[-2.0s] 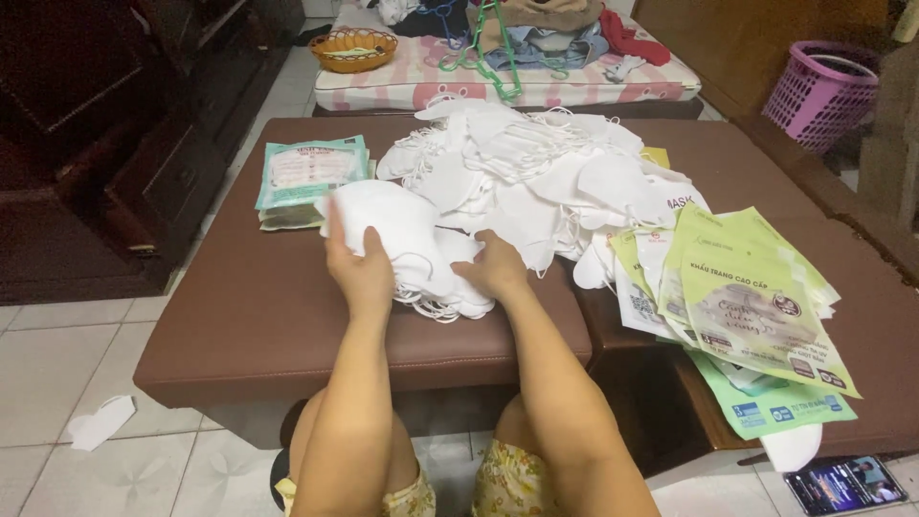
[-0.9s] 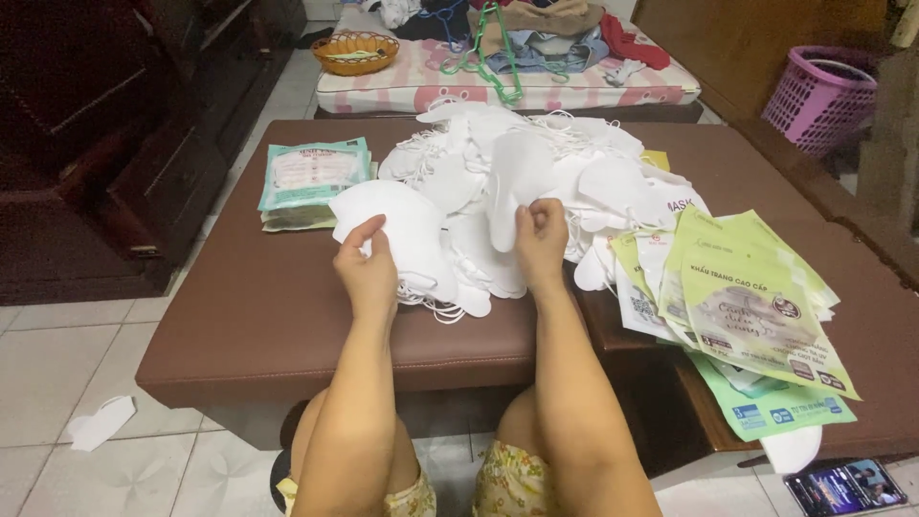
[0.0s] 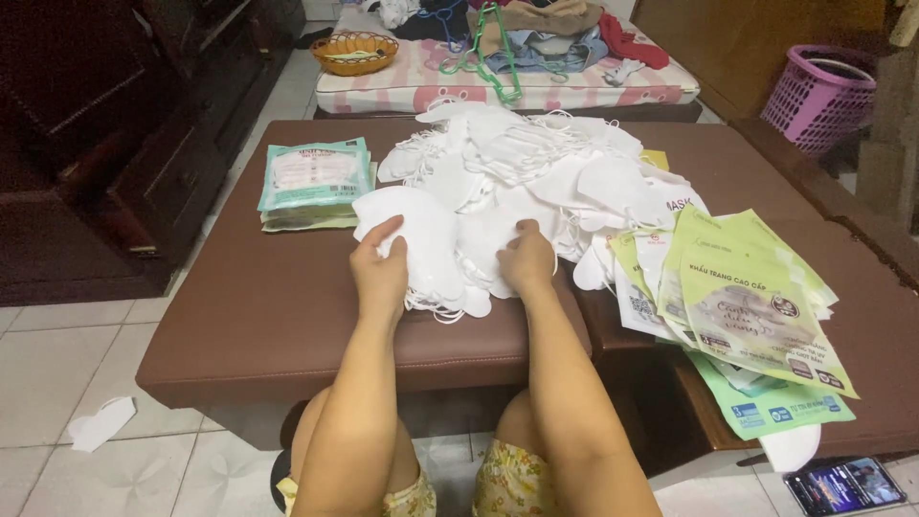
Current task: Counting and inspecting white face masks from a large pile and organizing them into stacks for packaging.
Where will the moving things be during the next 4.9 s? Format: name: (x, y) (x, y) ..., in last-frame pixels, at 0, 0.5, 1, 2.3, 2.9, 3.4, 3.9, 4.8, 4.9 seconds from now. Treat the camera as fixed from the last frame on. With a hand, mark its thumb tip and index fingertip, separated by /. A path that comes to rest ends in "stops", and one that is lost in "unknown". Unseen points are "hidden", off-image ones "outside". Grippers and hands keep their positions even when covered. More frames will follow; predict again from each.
stack of white face masks: (411, 244) (414, 249) (393, 236) (428, 248) (396, 234) (430, 260) (432, 258) (418, 253) (413, 251)
white face mask: (491, 237) (468, 199) (391, 225) hidden hidden hidden hidden hidden hidden
white face mask: hidden hidden (483, 246) (426, 233) (395, 221) hidden hidden hidden hidden
white face mask: hidden hidden hidden hidden (469, 283) (471, 224) (431, 242) (418, 243) (412, 241)
white face mask: hidden hidden hidden hidden hidden hidden (524, 226) (508, 224) (508, 182)
left hand: (401, 244)/(400, 219) (406, 223)/(405, 226) (371, 218)/(363, 223) (414, 229)/(416, 235) (362, 222)/(364, 223) (420, 229)/(415, 235) (422, 231)/(415, 242) (395, 250)/(413, 234) (391, 246)/(398, 223)
right hand: (502, 256)/(522, 228) (505, 210)/(515, 201) (491, 261)/(517, 243) (452, 252)/(456, 237) (466, 272)/(485, 241) (494, 217)/(503, 200) (449, 240)/(465, 219) (539, 215)/(551, 209) (543, 207)/(546, 202)

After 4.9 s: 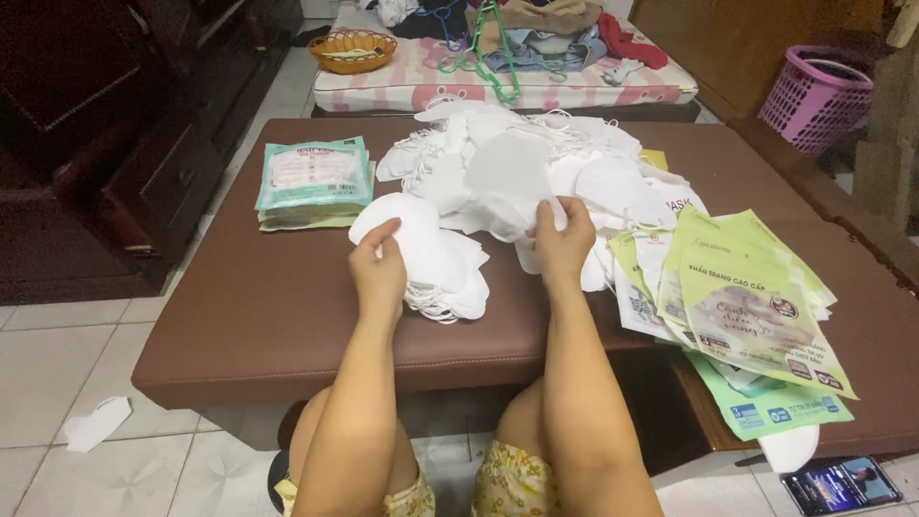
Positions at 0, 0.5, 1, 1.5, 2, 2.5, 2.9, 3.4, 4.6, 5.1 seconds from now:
stack of white face masks: (414, 250) (414, 232) (399, 236) (396, 241) (432, 257) (430, 253) (440, 266) (393, 229) (407, 246) (411, 251)
white face mask: (510, 181) (413, 215) (401, 228) (397, 232) hidden hidden hidden hidden hidden hidden
white face mask: hidden hidden (460, 261) (487, 189) (444, 232) (495, 219) (442, 257) (393, 219) hidden hidden
white face mask: hidden hidden hidden hidden hidden hidden hidden (452, 279) (408, 235) (411, 243)
left hand: (391, 245)/(398, 221) (400, 216)/(388, 213) (380, 246)/(394, 230) (377, 235)/(379, 220) (403, 226)/(408, 230) (403, 233)/(375, 193) (423, 227)/(425, 229) (348, 218)/(352, 214) (367, 224)/(366, 227) (382, 227)/(381, 229)
right hand: (545, 206)/(548, 201) (456, 233)/(458, 232) (462, 270)/(475, 245) (505, 206)/(512, 212) (468, 230)/(474, 225) (543, 196)/(533, 204) (471, 220)/(469, 223) (452, 267)/(475, 235) (505, 251)/(531, 219) (517, 231)/(543, 200)

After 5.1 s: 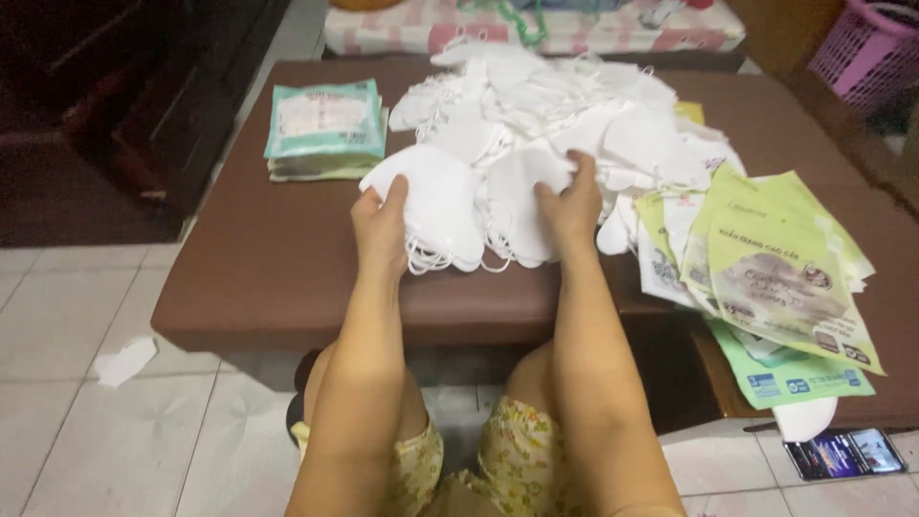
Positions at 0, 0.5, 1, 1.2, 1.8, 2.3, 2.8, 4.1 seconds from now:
stack of white face masks: (428, 205) (430, 204) (442, 214) (454, 227) stops
white face mask: (520, 198) (524, 188) (514, 181) (459, 200) (450, 208) (445, 207) hidden hidden
white face mask: hidden hidden hidden (552, 191) (533, 193) (538, 175) (444, 206) hidden
white face mask: hidden hidden hidden hidden hidden hidden (523, 199) (449, 209)
left hand: (399, 178)/(397, 181) (402, 179)/(403, 182) (415, 181)/(398, 161) (418, 194)/(417, 165) (419, 187)/(415, 185) (415, 186)/(411, 186) (431, 189)/(413, 190) (433, 189)/(415, 192)
right hand: (541, 188)/(571, 154) (563, 161)/(562, 151) (549, 161)/(547, 152) (506, 172)/(503, 163) (552, 193)/(579, 166) (567, 156)/(587, 139) (541, 177)/(570, 149) (541, 190)/(549, 177)

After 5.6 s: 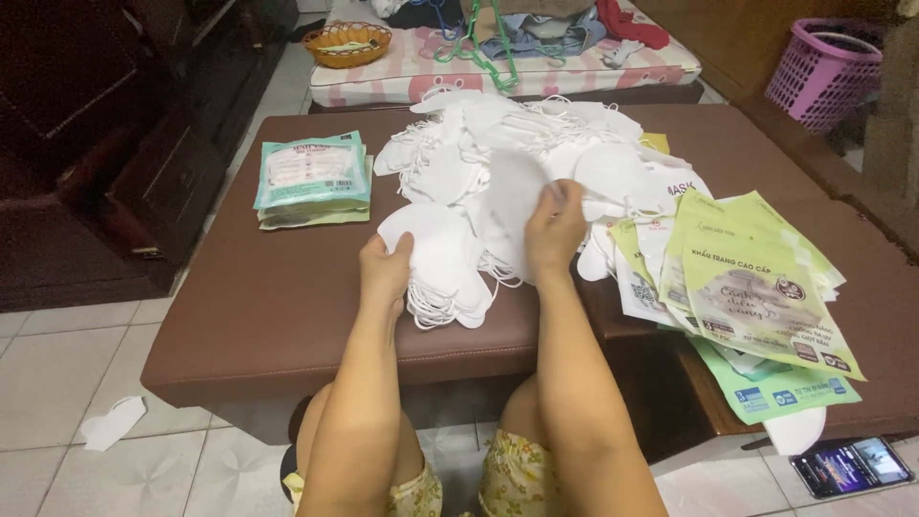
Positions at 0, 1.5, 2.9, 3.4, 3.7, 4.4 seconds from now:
white face mask: hidden (444, 221) (428, 242) hidden hidden hidden
white face mask: hidden (530, 227) (506, 198) (419, 220) (419, 234) (430, 253)
white face mask: hidden hidden hidden (514, 227) (492, 230) (482, 184)
left hand: (408, 233)/(402, 233) (404, 215)/(408, 219) (411, 222)/(409, 213) (409, 214)/(412, 212) (389, 223)/(358, 196) (398, 242)/(410, 226)
right hand: (547, 191)/(555, 184) (483, 203)/(488, 196) (538, 191)/(529, 179) (430, 263)/(412, 220) (497, 211)/(505, 194) (515, 196)/(516, 193)

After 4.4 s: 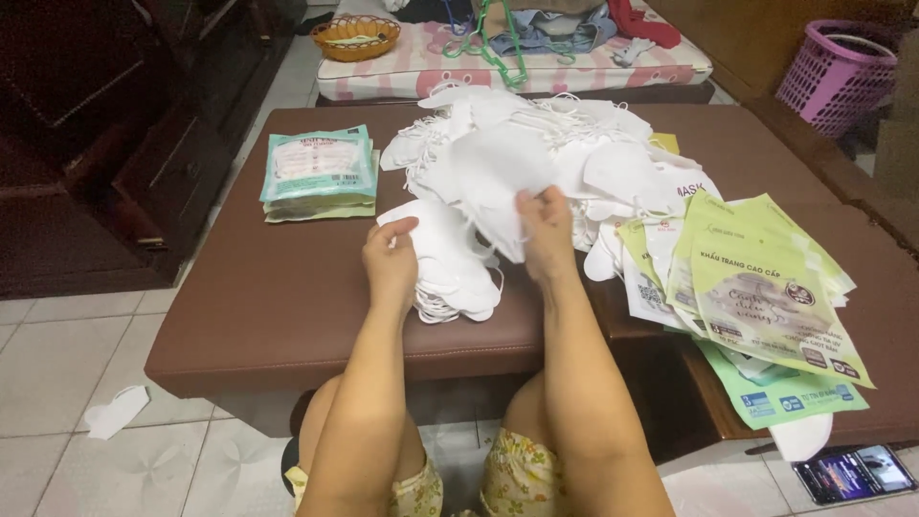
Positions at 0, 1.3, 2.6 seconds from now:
white face mask: (491, 181) (437, 253) hidden
white face mask: hidden (496, 231) (436, 243)
left hand: (406, 238)/(418, 222) (406, 242)/(418, 231) (404, 220)/(397, 223)
right hand: (525, 194)/(526, 190) (536, 231)/(539, 244) (478, 227)/(482, 227)

